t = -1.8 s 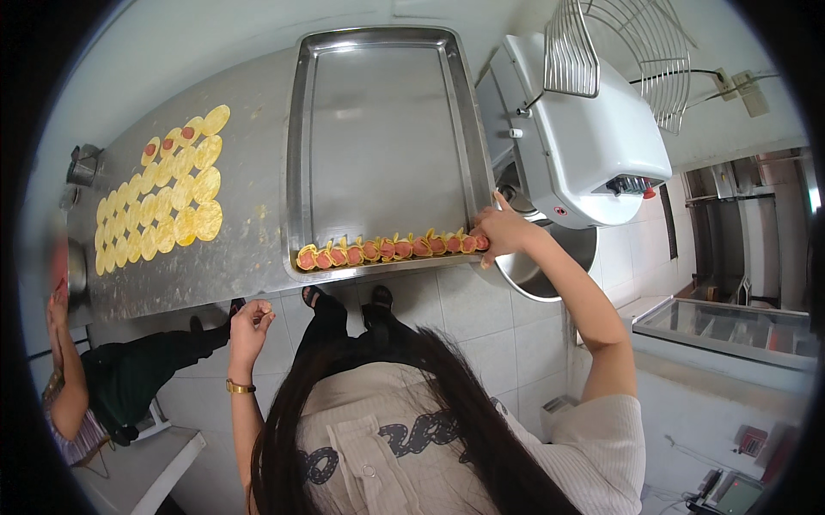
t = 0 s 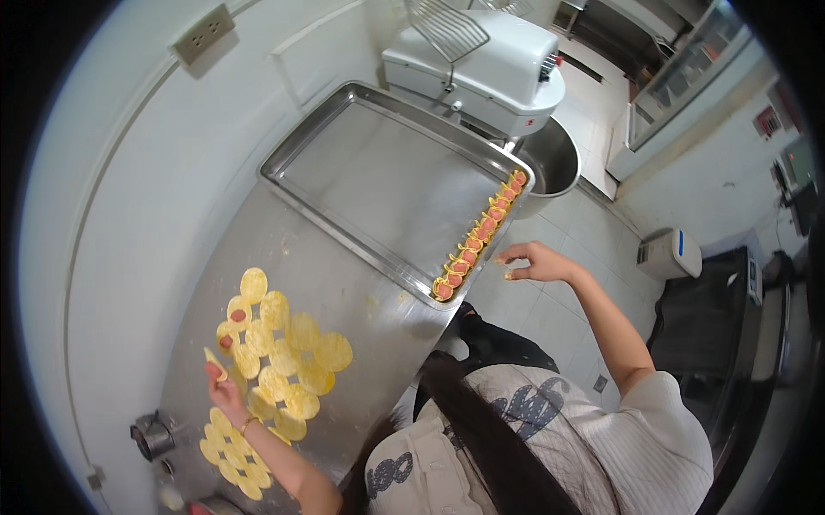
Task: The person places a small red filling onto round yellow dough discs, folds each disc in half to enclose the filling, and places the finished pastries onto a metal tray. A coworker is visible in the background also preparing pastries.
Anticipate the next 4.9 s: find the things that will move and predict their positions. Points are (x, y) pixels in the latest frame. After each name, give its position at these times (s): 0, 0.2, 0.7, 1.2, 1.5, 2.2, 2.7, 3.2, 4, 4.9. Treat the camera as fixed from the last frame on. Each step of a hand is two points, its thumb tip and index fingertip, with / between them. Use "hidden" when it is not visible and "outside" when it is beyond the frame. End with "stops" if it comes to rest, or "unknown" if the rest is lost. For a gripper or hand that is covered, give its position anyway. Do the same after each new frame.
yellow dough disc with red filling: (215, 366) (260, 370) (356, 378) (386, 361) (384, 360) (382, 379) (381, 387) (385, 391) (384, 394) (379, 370)
left hand: (210, 376)/(210, 366) (249, 382)/(250, 372) (331, 404)/(333, 391) (359, 396)/(361, 384) (361, 391)/(362, 380) (362, 402)/(363, 392) (363, 407)/(363, 396) (368, 411)/(368, 401) (368, 410)/(367, 399) (368, 372)/(368, 360)
right hand: (512, 282)/(499, 258) (507, 246)/(477, 214) (522, 216)/(489, 206) (531, 199)/(489, 187) (533, 198)/(497, 191) (512, 224)/(469, 216) (507, 235)/(460, 230) (498, 251)/(452, 246) (483, 275)/(435, 273) (383, 334)/(381, 334)

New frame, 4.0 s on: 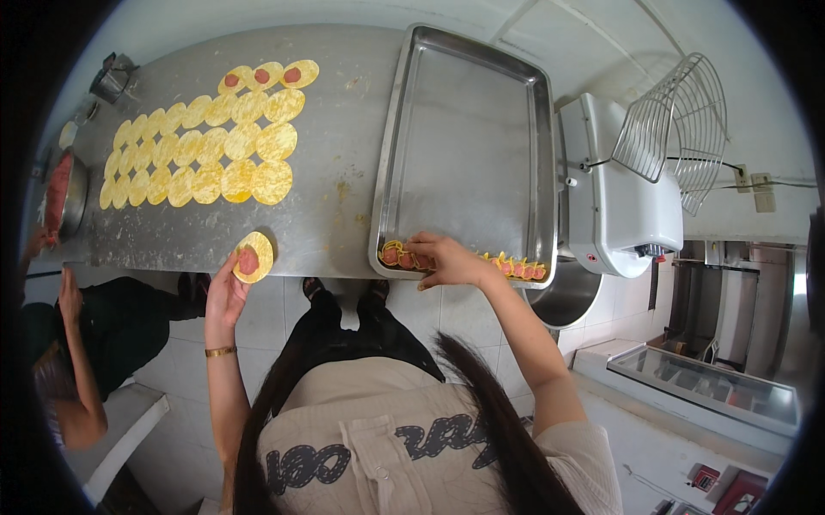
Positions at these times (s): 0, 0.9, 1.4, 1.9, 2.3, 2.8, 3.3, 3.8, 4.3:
yellow dough disc with red filling: (253, 257) (289, 235) (300, 240) (294, 227) (295, 226) (308, 237) (316, 246) stops
left hand: (231, 255)/(242, 248) (267, 231)/(280, 224) (289, 248)/(292, 232) (287, 237)/(285, 235) (282, 237)/(278, 217) (303, 251)/(295, 246) (320, 258)/(308, 243) (325, 253)/(308, 241) (325, 252)/(313, 243)
right hand: (425, 289)/(401, 240) (314, 224)/(312, 222) (310, 241)/(308, 233) (307, 234)/(307, 222) (312, 237)/(309, 221) (318, 247)/(314, 221) (332, 246)/(321, 233) (330, 243)/(320, 236) (338, 243)/(320, 231)

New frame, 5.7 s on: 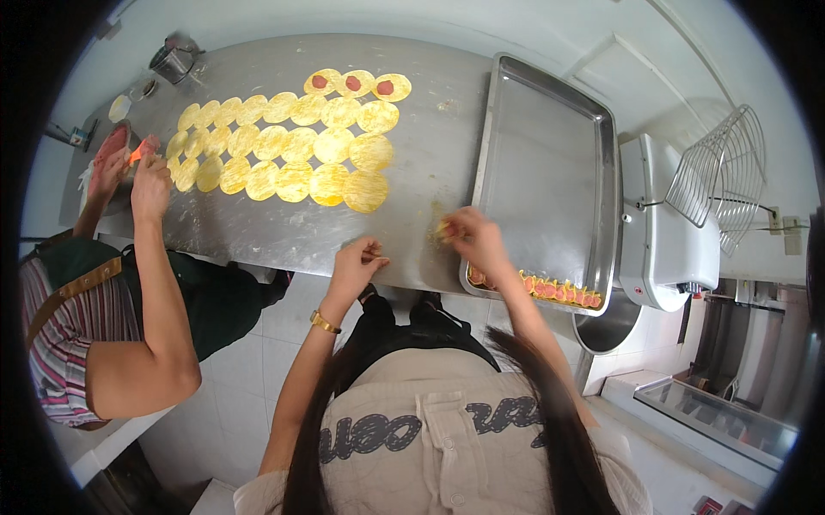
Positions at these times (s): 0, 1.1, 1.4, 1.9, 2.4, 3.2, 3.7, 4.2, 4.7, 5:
yellow dough disc with red filling: (446, 230) (473, 258) (473, 247) stops
yellow dough disc with red filling: (322, 82) (322, 82) (322, 82) (322, 82) (322, 82) (323, 77) (390, 229) (395, 227) (391, 219) (397, 238)
left hand: (386, 261)/(378, 247) (441, 261)/(438, 254) (448, 234)/(443, 232) (450, 223)/(440, 224) (330, 125)/(332, 125) (309, 78)/(318, 76) (368, 222)/(377, 219) (383, 233)/(383, 228) (379, 232)/(373, 220) (389, 248)/(385, 233)
right hand: (454, 241)/(444, 223) (478, 262)/(470, 249) (485, 256)/(479, 242) (593, 239)/(600, 238) (600, 230)/(612, 225) (513, 218)/(518, 193) (409, 229)/(407, 222) (405, 231)/(403, 222) (404, 234)/(406, 217) (408, 245)/(404, 227)

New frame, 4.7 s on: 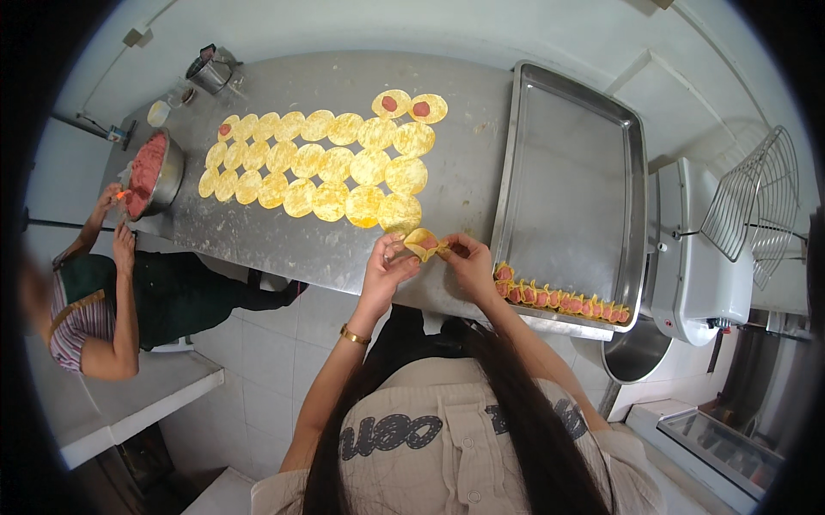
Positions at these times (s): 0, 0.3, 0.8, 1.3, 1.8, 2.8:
yellow dough disc with red filling: (424, 243) (430, 262) (436, 269) (442, 270) (435, 268) (437, 263)
left hand: (411, 256)/(407, 244) (422, 271)/(418, 257) (437, 280)/(431, 263) (441, 281)/(431, 267) (440, 278)/(433, 263) (438, 273)/(432, 259)
right hand: (438, 258)/(440, 241) (441, 269)/(437, 252) (451, 271)/(446, 263) (452, 271)/(446, 259) (451, 274)/(442, 261) (453, 270)/(443, 252)

